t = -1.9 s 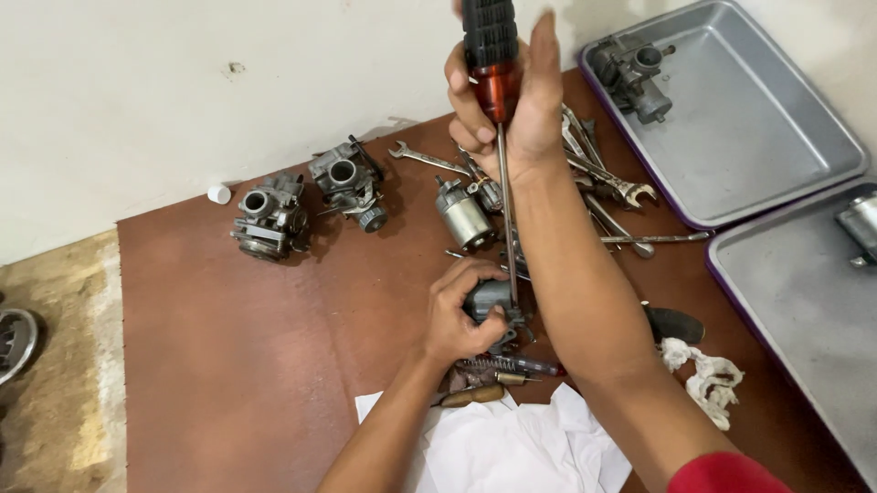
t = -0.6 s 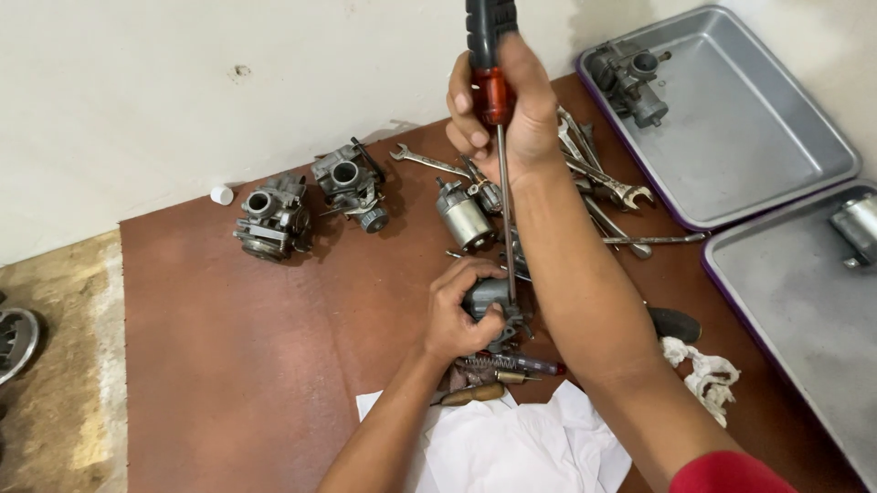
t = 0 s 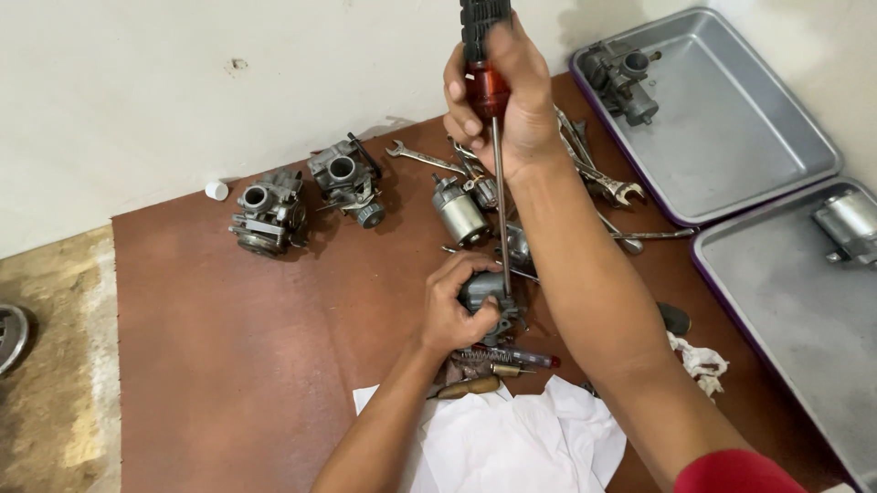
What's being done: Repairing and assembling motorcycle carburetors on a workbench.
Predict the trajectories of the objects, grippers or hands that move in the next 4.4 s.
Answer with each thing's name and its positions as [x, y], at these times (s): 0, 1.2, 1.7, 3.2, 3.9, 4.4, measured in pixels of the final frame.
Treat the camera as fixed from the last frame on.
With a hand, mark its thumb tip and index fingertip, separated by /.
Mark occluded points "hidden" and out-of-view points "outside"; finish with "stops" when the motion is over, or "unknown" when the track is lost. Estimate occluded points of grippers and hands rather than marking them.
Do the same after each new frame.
right hand: [502, 37]/[464, 14] [505, 34]/[462, 43] [505, 27]/[422, 45] [486, 132]/[478, 118] [494, 128]/[481, 122] [496, 123]/[477, 127]

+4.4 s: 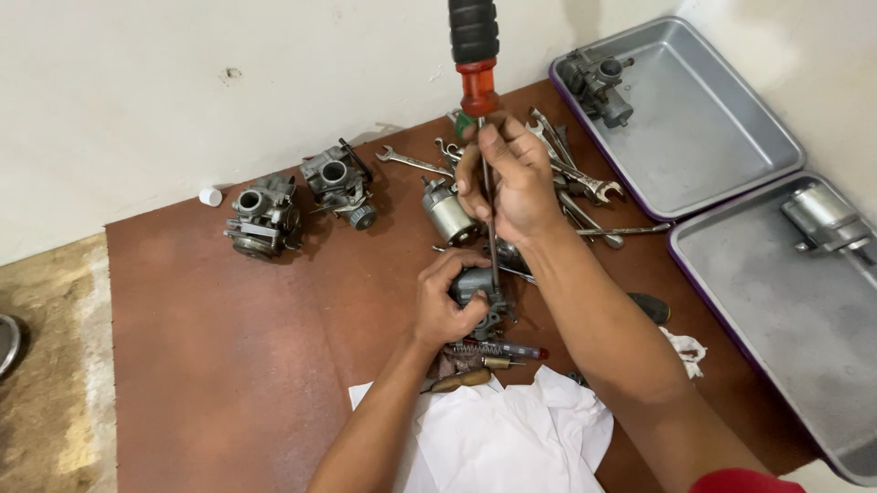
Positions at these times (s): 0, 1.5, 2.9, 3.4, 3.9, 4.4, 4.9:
right hand: [489, 125]/[470, 128] [483, 132]/[463, 136] [467, 138]/[465, 123] [475, 132]/[463, 131] [476, 134]/[458, 134] [481, 132]/[454, 136] [468, 135]/[452, 128]

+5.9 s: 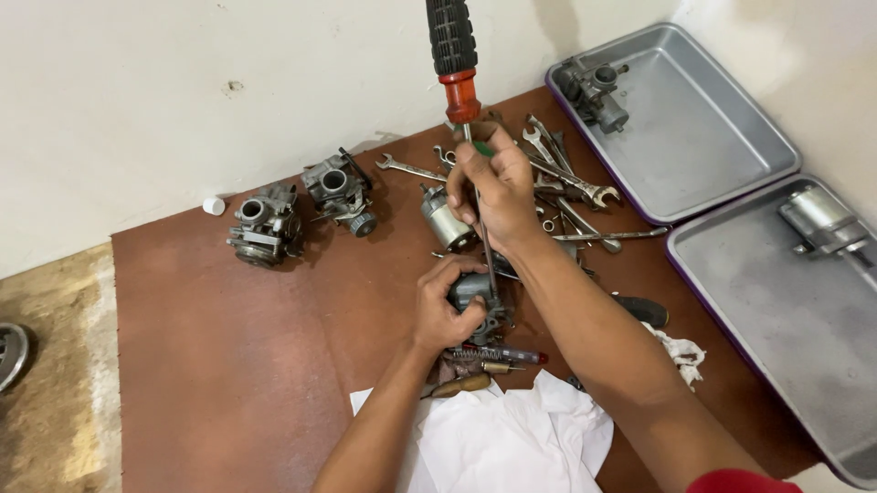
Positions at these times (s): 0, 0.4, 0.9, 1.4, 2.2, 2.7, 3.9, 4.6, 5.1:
right hand: [465, 141]/[458, 135] [467, 144]/[454, 138] [470, 142]/[463, 137] [470, 142]/[466, 137] [467, 143]/[460, 136] [464, 144]/[461, 140] [483, 141]/[455, 147] [467, 144]/[456, 143] [477, 140]/[454, 144]

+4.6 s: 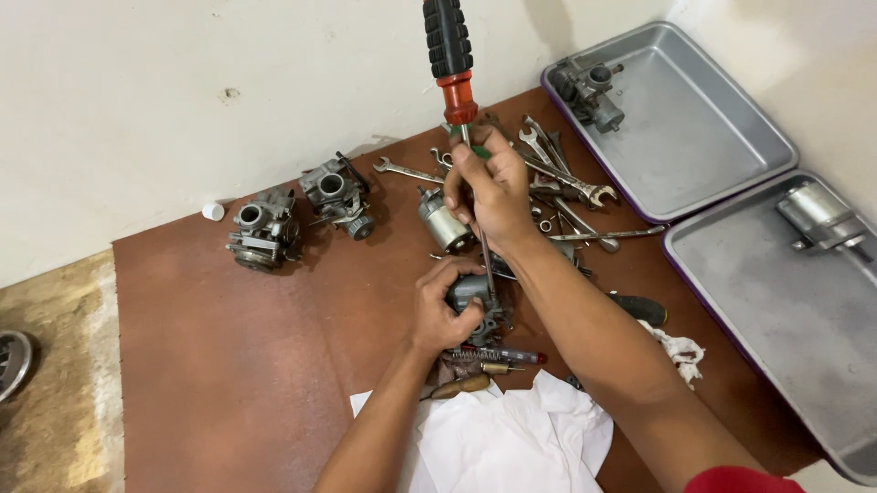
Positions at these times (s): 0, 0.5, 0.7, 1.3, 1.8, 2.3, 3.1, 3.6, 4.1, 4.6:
long screwdriver with black and red handle: [465, 129] [464, 128] [462, 129] [464, 129] [465, 129] [466, 128] [467, 128] [478, 124] [529, 121] [535, 229]
left hand: [479, 297]/[483, 273] [479, 298]/[483, 274] [478, 298]/[482, 274] [477, 299]/[481, 275] [477, 300]/[481, 275] [475, 299]/[479, 275] [477, 300]/[481, 275] [476, 299]/[480, 274] [480, 295]/[484, 271] [467, 293]/[479, 247]
right hand: [461, 144]/[450, 143] [470, 140]/[448, 144] [465, 142]/[442, 147] [454, 145]/[445, 135] [461, 143]/[447, 145] [461, 142]/[449, 143] [479, 137]/[449, 147] [488, 133]/[455, 136] [533, 122]/[511, 143] [534, 238]/[527, 239]

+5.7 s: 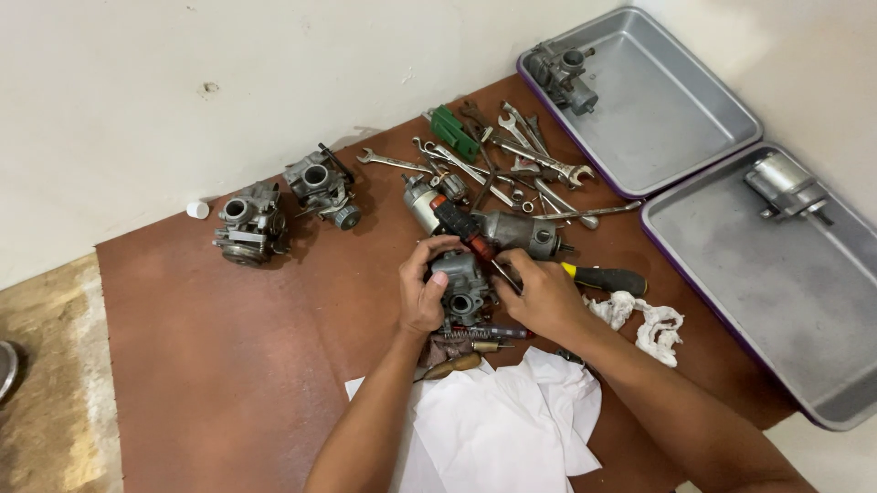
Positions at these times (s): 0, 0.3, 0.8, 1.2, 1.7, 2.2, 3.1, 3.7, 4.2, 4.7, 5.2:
long screwdriver with black and red handle: [495, 263] [494, 261] [488, 258] [488, 258] [488, 258] [488, 258] [488, 258] [486, 267] [507, 237] [494, 114] [441, 91]
small dark screw: hidden hidden hidden [481, 268] hidden hidden hidden [468, 401] stops
left hand: [444, 273]/[460, 239] [443, 273]/[459, 239] [447, 273]/[461, 239] [449, 275]/[462, 241] [446, 273]/[459, 240] [444, 270]/[458, 239] [447, 260]/[464, 240] [424, 255]/[463, 238] [403, 247]/[459, 226] [386, 235]/[454, 219] [403, 228]/[464, 222]
right hand: [501, 284]/[500, 261] [498, 266]/[498, 261] [483, 280]/[486, 271] [486, 274]/[485, 266] [517, 346]/[515, 335] [531, 295]/[534, 283] [481, 397]/[478, 387] [518, 288]/[526, 278] [525, 266]/[525, 261] [506, 137]/[488, 142] [445, 96]/[422, 93]

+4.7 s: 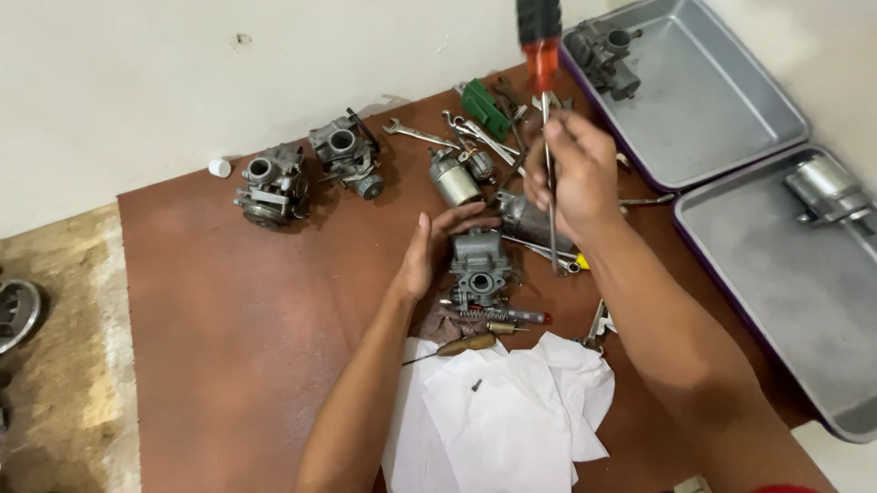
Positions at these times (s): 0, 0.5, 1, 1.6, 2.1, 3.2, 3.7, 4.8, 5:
long screwdriver with black and red handle: [545, 96] [489, 67] [492, 69] [477, 81] [466, 85] [452, 90] [463, 89] [456, 91] [445, 95]
left hand: [417, 213]/[485, 203] [435, 207]/[494, 207] [455, 228]/[494, 207] [447, 221]/[490, 207] [469, 238]/[489, 208] [451, 223]/[490, 206] [459, 236]/[490, 207] [496, 296]/[492, 236] [496, 295]/[490, 237]
right hand: [553, 121]/[532, 125] [492, 74]/[468, 68] [510, 62]/[478, 39] [497, 58]/[447, 56] [480, 50]/[431, 62] [473, 37]/[424, 36] [488, 22]/[441, 32] [466, 10]/[442, 37] [451, 13]/[437, 69]

